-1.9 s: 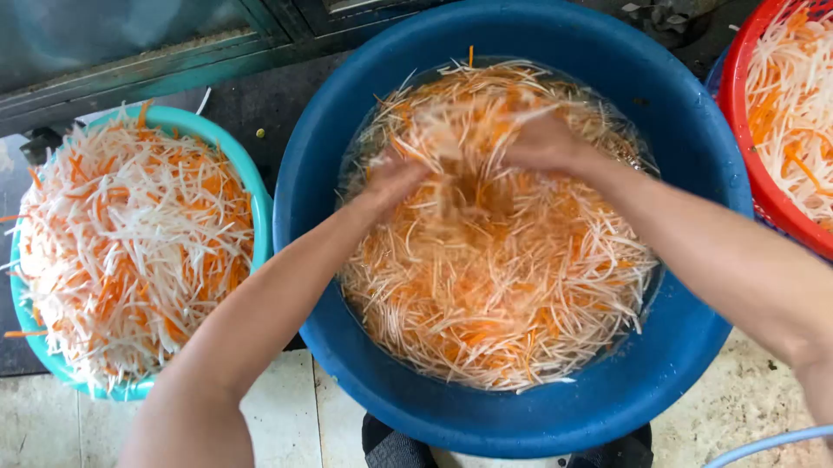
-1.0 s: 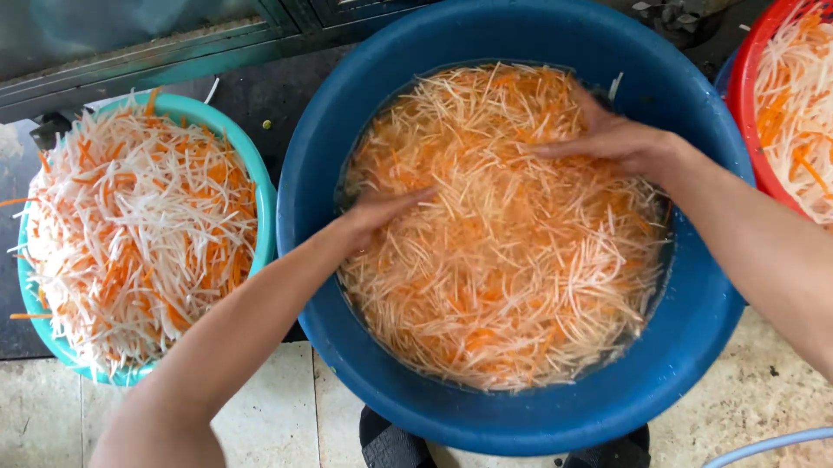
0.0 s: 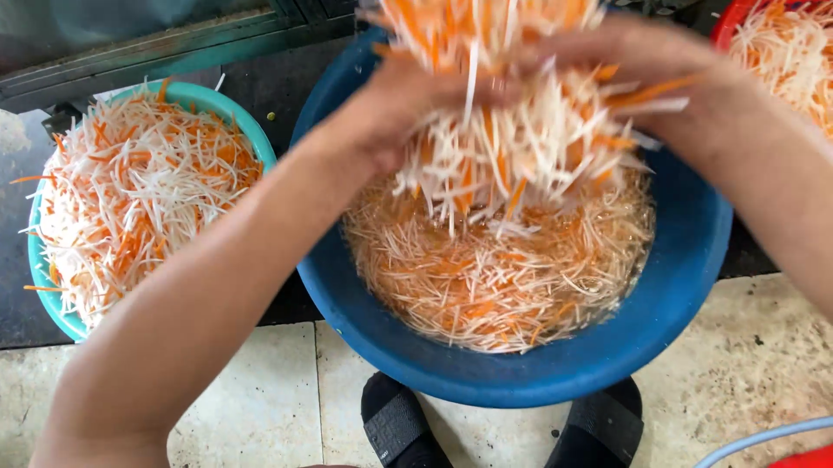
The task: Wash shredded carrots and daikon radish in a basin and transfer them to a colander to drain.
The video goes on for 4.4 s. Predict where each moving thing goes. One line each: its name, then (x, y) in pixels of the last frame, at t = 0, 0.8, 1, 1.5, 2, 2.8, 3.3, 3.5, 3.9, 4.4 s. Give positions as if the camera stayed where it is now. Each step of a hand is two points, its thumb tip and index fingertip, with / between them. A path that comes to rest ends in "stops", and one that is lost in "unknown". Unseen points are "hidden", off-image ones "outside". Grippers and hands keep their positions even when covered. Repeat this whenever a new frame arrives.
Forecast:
bunch of shredded carrot and daikon: (501, 97) (534, 101) (524, 106) (778, 1) outside outside outside hidden hidden hidden
left hand: (513, 106)/(523, 56) (541, 99)/(549, 46) (524, 129)/(533, 91) outside outside outside (813, 91)/outside (614, 103)/(618, 76) (416, 218)/(401, 198) (462, 219)/(464, 226)
right hand: (529, 73)/(509, 77) (553, 51)/(525, 53) (535, 93)/(509, 100) outside outside outside outside outside (557, 165)/(581, 123) (503, 225)/(504, 234)

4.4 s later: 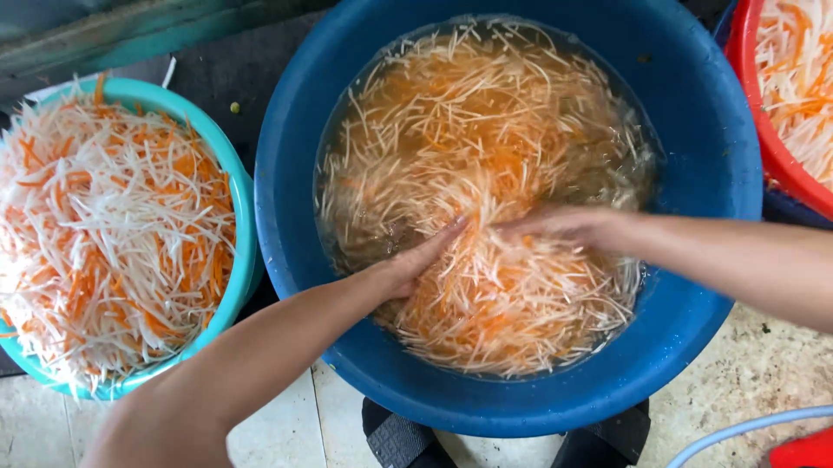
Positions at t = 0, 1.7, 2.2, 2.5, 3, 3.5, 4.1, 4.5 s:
bunch of shredded carrot and daikon: (492, 266) (465, 218) (456, 124) (469, 137) (465, 130) (472, 150) (549, 67) (553, 82)
left hand: (461, 225)/(462, 226) (459, 208)/(474, 201) (419, 110)/(370, 111) (391, 160)/(340, 144) (435, 122)/(425, 125) (476, 167)/(458, 151) outside (557, 19)/(576, 5)
right hand: (505, 226)/(505, 231) (524, 178)/(513, 156) (497, 125)/(518, 122) (533, 131)/(595, 57) (488, 123)/(478, 118) (496, 149)/(476, 150) (547, 89)/(501, 105) (563, 47)/(507, 68)

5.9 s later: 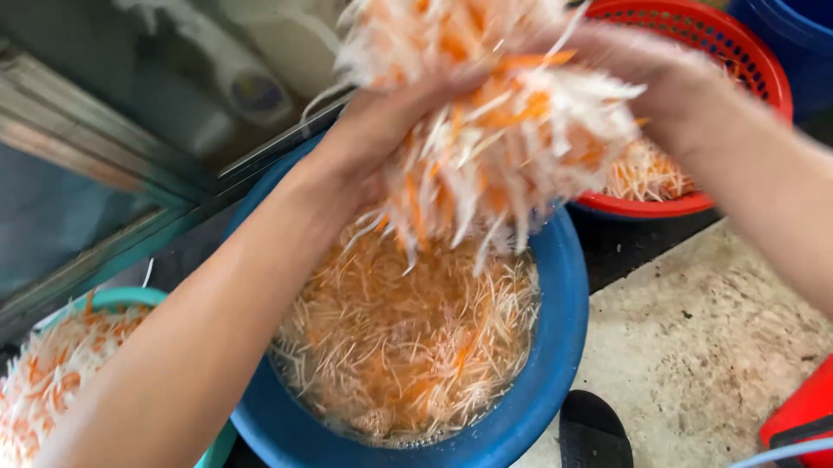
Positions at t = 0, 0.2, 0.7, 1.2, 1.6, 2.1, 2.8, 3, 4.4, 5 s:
bunch of shredded carrot and daikon: (488, 110) (654, 82) (639, 108) (639, 114) (637, 105) (632, 106) hidden hidden hidden hidden
bunch of shredded carrot and daikon: hidden hidden hidden hidden hidden hidden hidden hidden (467, 356) (395, 337)
left hand: (472, 83)/(480, 65) (632, 16)/(634, 24) (617, 79)/(571, 84) (613, 120)/(626, 55) (604, 107)/(610, 52) (659, 178)/(662, 156) (320, 240)/(313, 227) (320, 244)/(313, 231) (394, 345)/(438, 361) (362, 307)/(391, 304)
right hand: (485, 112)/(460, 118) (572, 107)/(548, 112) (674, 75)/(673, 73) (656, 85)/(657, 40) (680, 54)/(671, 24) (693, 99)/(680, 82) (398, 216)/(383, 190) (327, 252)/(304, 220) (471, 311)/(470, 325) (411, 283)/(390, 306)

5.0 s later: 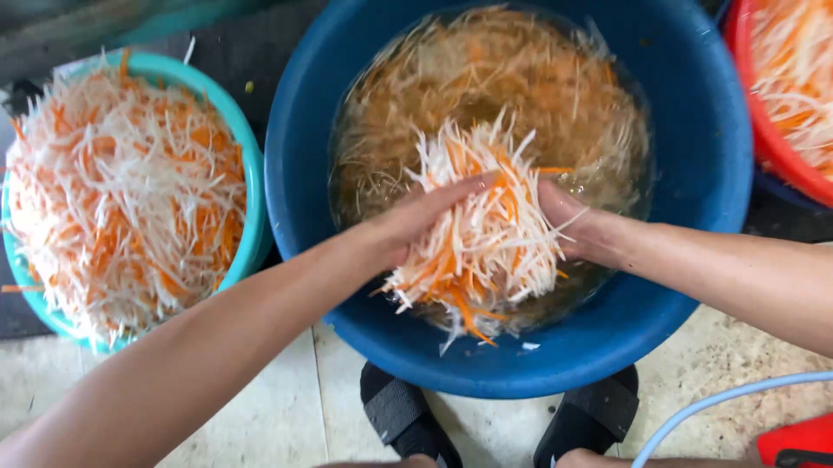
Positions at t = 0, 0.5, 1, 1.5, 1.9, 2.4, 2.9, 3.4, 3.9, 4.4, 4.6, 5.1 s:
bunch of shredded carrot and daikon: (479, 227) (549, 83) (562, 81) (558, 74) (545, 80) outside outside outside outside hidden hidden hidden
left hand: (474, 183)/(493, 191) outside/(600, 13) outside/(609, 12) outside/(613, 8) outside/(599, 30) outside outside outside outside (658, 38)/(638, 37) (442, 186)/(434, 176) (457, 109)/(445, 115)
right hand: (509, 176)/(472, 192) outside outside outside/(497, 15) outside outside outside outside outside (750, 34)/(745, 30) (523, 167)/(506, 144) (504, 96)/(519, 93)

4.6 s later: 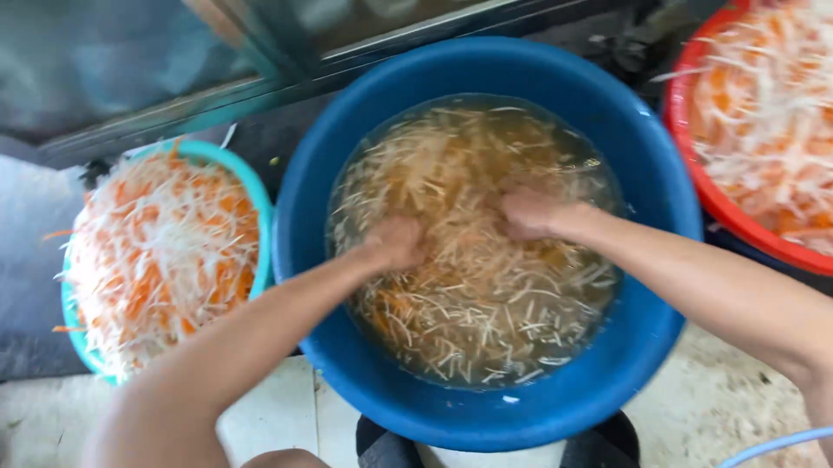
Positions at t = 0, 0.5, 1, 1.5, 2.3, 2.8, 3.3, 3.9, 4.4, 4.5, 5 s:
left hand: (428, 244)/(422, 235) (424, 182)/(416, 186) unknown
right hand: (499, 227)/(484, 206) (460, 171)/(476, 167) (473, 90)/(493, 48) unknown

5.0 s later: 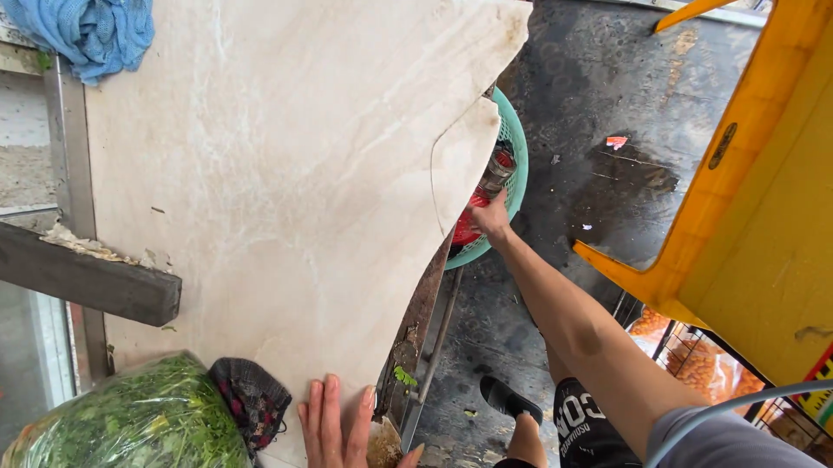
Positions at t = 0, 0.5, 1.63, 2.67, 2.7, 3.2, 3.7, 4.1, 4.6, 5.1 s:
small red plastic colander: (470, 221) (458, 229) outside outside outside outside outside outside outside outside
left hand: (412, 439)/(362, 393) (412, 463)/(356, 395) unknown
right hand: (463, 200)/(499, 185) (469, 237)/(458, 247) outside outside outside outside outside outside outside outside

